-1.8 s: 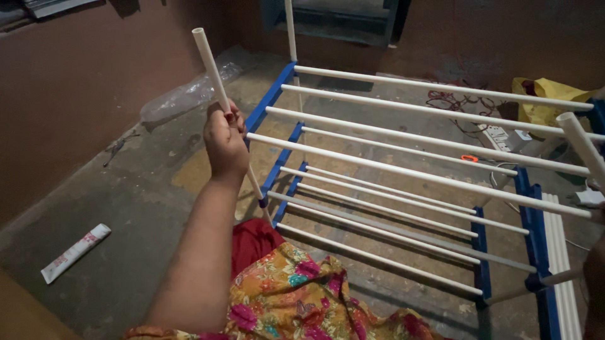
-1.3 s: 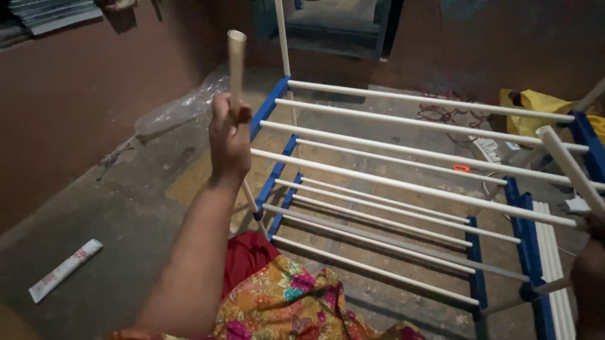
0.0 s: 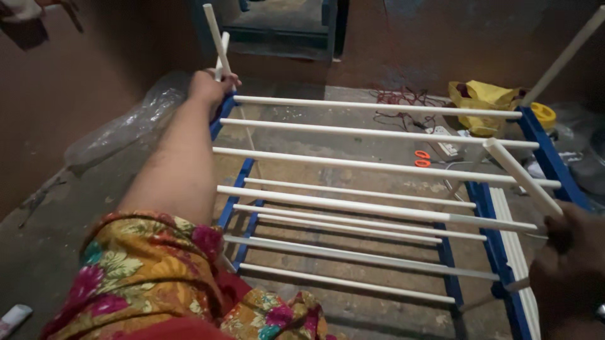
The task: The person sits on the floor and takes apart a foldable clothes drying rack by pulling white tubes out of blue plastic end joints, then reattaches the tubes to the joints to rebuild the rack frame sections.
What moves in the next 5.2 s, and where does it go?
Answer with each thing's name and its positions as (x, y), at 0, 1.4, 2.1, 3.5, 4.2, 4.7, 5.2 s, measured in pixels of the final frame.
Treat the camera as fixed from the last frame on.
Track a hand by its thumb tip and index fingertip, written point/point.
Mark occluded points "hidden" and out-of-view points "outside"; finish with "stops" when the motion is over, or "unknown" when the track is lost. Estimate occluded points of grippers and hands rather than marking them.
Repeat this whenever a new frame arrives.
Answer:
short white tube: (220, 61) (187, 46) (258, 85) stops
short white tube: (219, 47) (190, 34) (267, 85) stops
short white tube: (527, 181) (516, 189) (503, 198) (578, 67) (567, 63) (573, 65) outside
short white tube: (564, 57) (564, 57) (564, 57) (561, 60) (559, 63) (561, 64) (592, 51)
left hand: (238, 77)/(238, 74) (216, 45)/(210, 49) (249, 98)/(244, 92) (240, 96)/(240, 88) (243, 100)/(237, 90) (243, 98)/(241, 86) (245, 98)/(241, 87)
right hand: (554, 227)/(558, 211) (546, 228)/(546, 216) (552, 243)/(547, 220) (521, 86)/(522, 71) (527, 83)/(524, 80) (525, 91)/(523, 82) (548, 86)/(552, 75)

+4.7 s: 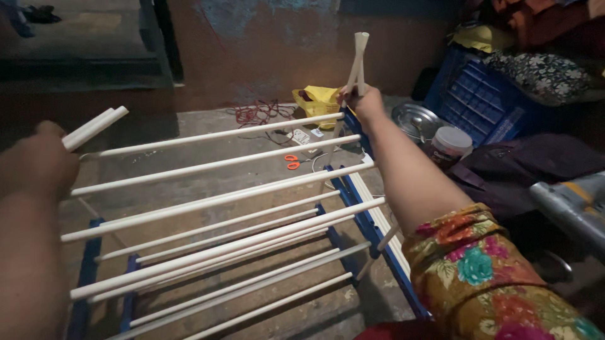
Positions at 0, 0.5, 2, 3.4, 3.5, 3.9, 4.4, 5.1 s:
short white tube: (82, 131) (82, 131) (84, 130) (163, 84) (199, 97) (230, 157) (198, 196) (255, 240)
short white tube: (93, 130) (93, 130) (94, 129) (178, 89) (210, 100) (251, 157) (215, 192) (266, 237)
short white tube: (361, 70) (379, 58) (349, 72) (270, 112) (267, 129) (268, 192) (245, 237) (269, 310)
short white tube: (354, 70) (368, 60) (331, 70) (242, 88) (239, 97) (225, 189) (225, 247) (263, 254)
left hand: (63, 154)/(54, 140) (66, 153)/(55, 141) (62, 152)/(51, 143) (200, 119)/(203, 109) (245, 131)/(238, 117) (283, 197)/(275, 194) (257, 232)/(250, 224) (286, 246)/(266, 243)
right hand: (341, 92)/(337, 86) (353, 86)/(352, 78) (338, 90)/(343, 88) (263, 137)/(282, 130) (256, 154)/(270, 140) (262, 220)/(269, 197) (272, 278)/(246, 258) (290, 250)/(260, 264)

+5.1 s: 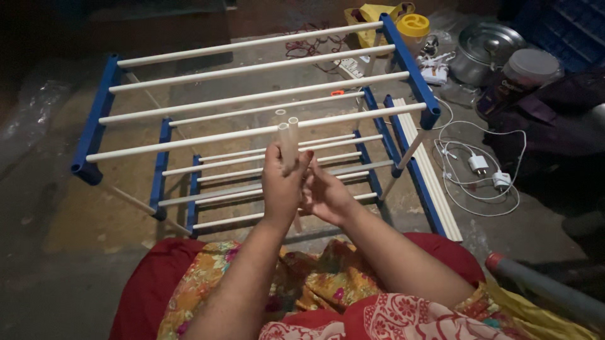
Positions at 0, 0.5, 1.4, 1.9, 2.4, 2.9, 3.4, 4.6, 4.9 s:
short white tube: (284, 144) (275, 146) (300, 206) (263, 229) (277, 225) (294, 223) (303, 224) (403, 197) (392, 192)
short white tube: (293, 144) (283, 143) (307, 205) (271, 227) (289, 222) (305, 222) (303, 219) (411, 195) (399, 190)
short white tube: (295, 206) (303, 234) (309, 221) (311, 216) (301, 223) (310, 220) (302, 215) hidden hidden
short white tube: (286, 153) (278, 148) (306, 210) (271, 230) (289, 226) (304, 227) (304, 227) hidden hidden
left hand: (309, 152)/(294, 149) (296, 149)/(289, 150) (310, 221)/(304, 208) (281, 216)/(280, 213) (290, 224)/(293, 208) (296, 229)/(304, 217) (282, 227)/(287, 214) (270, 221)/(274, 219) (271, 220)/(274, 219)
right hand: (317, 161)/(291, 169) (308, 229)/(292, 205) (314, 245)/(311, 234) (316, 227)/(313, 208) (305, 235)/(299, 222) (298, 235)/(292, 227) (327, 227)/(321, 222) (408, 216)/(418, 209) (395, 223)/(400, 217)

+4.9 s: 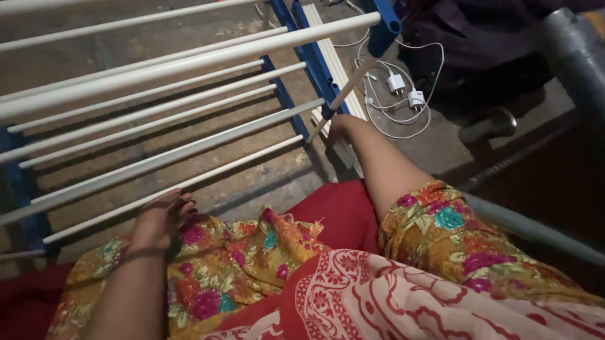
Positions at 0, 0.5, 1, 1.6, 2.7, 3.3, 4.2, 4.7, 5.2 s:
short white tube: (323, 127) (322, 152) (324, 159) stops
short white tube: (327, 121) (320, 127) (328, 149) stops
blue and white tube rack: (156, 80) (156, 80) (156, 80) (156, 80) (106, 66) stops
left hand: (178, 188)/(181, 184) (179, 187)/(184, 184) (180, 186)/(184, 183) (177, 178)/(177, 175) outside outside outside outside outside
right hand: (324, 155)/(327, 147) (321, 153)/(329, 150) (319, 153)/(330, 152) outside (370, 27)/(347, 20) (375, 24)/(355, 30) (378, 23)/(351, 32) (373, 32)/(351, 35) (368, 26)/(358, 20)

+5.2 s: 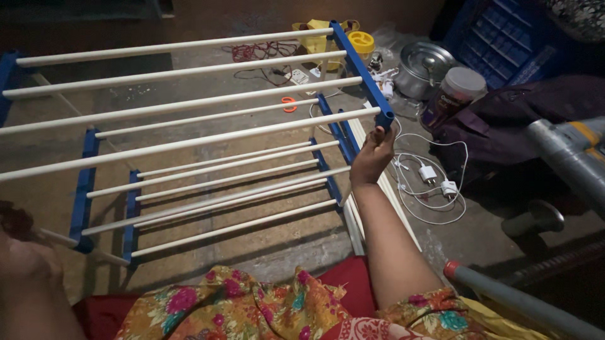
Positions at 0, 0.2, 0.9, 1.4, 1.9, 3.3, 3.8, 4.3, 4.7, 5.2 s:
blue and white tube rack: (208, 142) (208, 143) (205, 140) (209, 143) (206, 139) (197, 148) (206, 144) (211, 135) (216, 136) (217, 134)
left hand: outside/(13, 197) outside/(12, 196) outside/(18, 201) outside/(18, 204) outside/(23, 207) unknown
right hand: (380, 126)/(376, 123) (379, 129)/(383, 121) (385, 123)/(372, 119) (405, 129)/(371, 128) (403, 120)/(381, 140) (376, 133)/(368, 134) (379, 126)/(372, 134) (382, 117)/(377, 114) (380, 111)/(369, 120) (379, 110)/(367, 122)

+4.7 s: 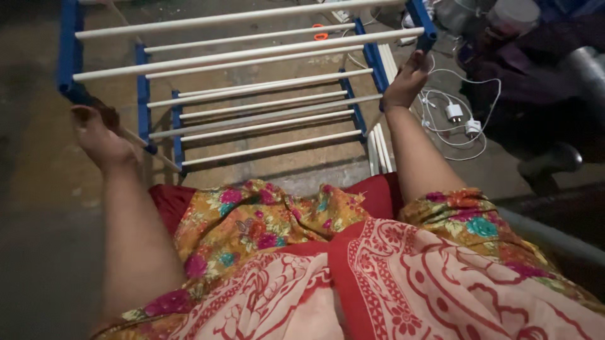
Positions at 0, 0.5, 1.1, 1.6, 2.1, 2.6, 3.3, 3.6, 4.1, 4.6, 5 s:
blue and white tube rack: (255, 61) (254, 59) (254, 54) (248, 57) (248, 61) (246, 61) (243, 60) (243, 60) (244, 66) (240, 64) (238, 65)
left hand: (75, 91)/(85, 94) (80, 83)/(86, 85) (61, 89)/(85, 82) (59, 90)/(89, 87) (95, 105)/(80, 91) (93, 108)/(81, 96) (90, 111)/(79, 96) (85, 112)/(72, 104) (334, 90)/(333, 80) (404, 53)/(406, 54) (398, 49)/(408, 57)
right hand: (424, 37)/(411, 48) (424, 35)/(409, 49) (425, 46)/(428, 35) (419, 38)/(411, 47) (423, 50)/(407, 47) (430, 62)/(411, 62) (423, 53)/(409, 62) (418, 53)/(402, 56) (401, 64)/(391, 59) (390, 68)/(385, 56) (383, 74)/(373, 71)

